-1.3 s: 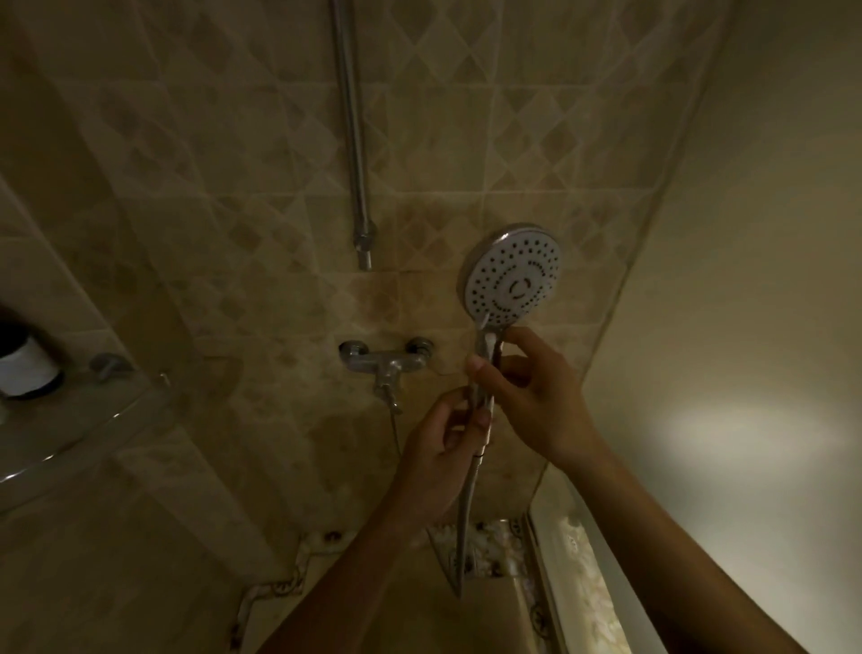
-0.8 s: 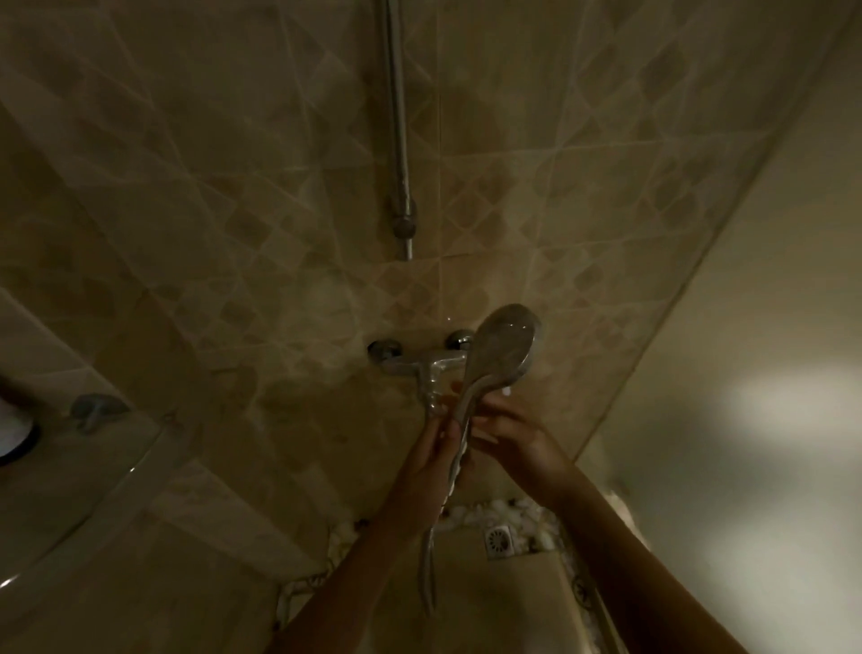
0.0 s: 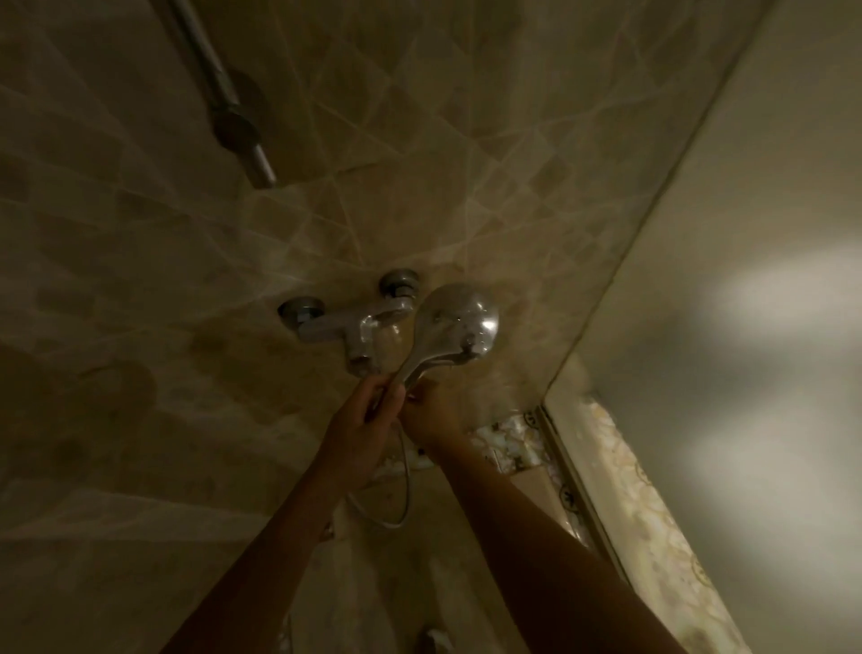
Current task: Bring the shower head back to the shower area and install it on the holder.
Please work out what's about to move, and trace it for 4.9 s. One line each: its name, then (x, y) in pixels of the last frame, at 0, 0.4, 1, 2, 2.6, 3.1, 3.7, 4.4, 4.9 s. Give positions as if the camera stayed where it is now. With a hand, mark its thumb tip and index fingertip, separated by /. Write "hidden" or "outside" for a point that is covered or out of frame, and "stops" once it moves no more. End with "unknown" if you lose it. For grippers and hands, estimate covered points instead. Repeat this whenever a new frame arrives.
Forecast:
chrome handheld shower head with hose: (447, 334) (449, 346) (448, 337) (454, 286) (508, 23) hidden hidden hidden hidden
left hand: (400, 384)/(408, 388) (407, 398)/(413, 392) (408, 390)/(413, 389) (403, 332)/(451, 368) (447, 159)/(530, 193) outside unknown
right hand: (391, 399)/(386, 396) (389, 404)/(388, 407) (391, 400)/(386, 398) (442, 348)/(422, 328) (467, 133)/(480, 126) unknown

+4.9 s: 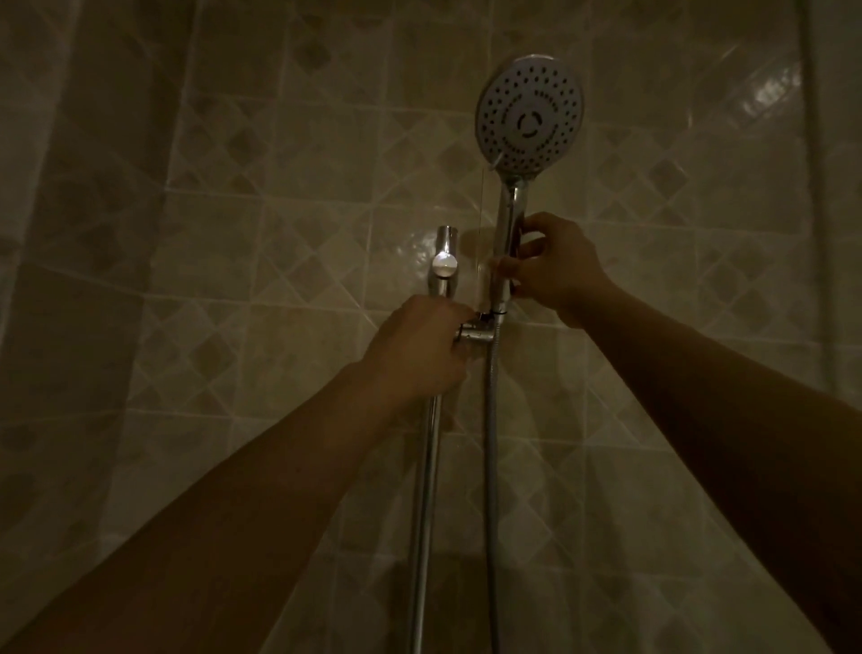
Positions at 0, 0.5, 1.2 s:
chrome handheld shower head with hose: (525, 140) (501, 140) (546, 169)
left hand: (467, 352)/(471, 348) (458, 359)/(467, 331) (452, 372)/(459, 331)
right hand: (491, 264)/(507, 235) (474, 266)/(492, 234) (482, 280)/(500, 254)

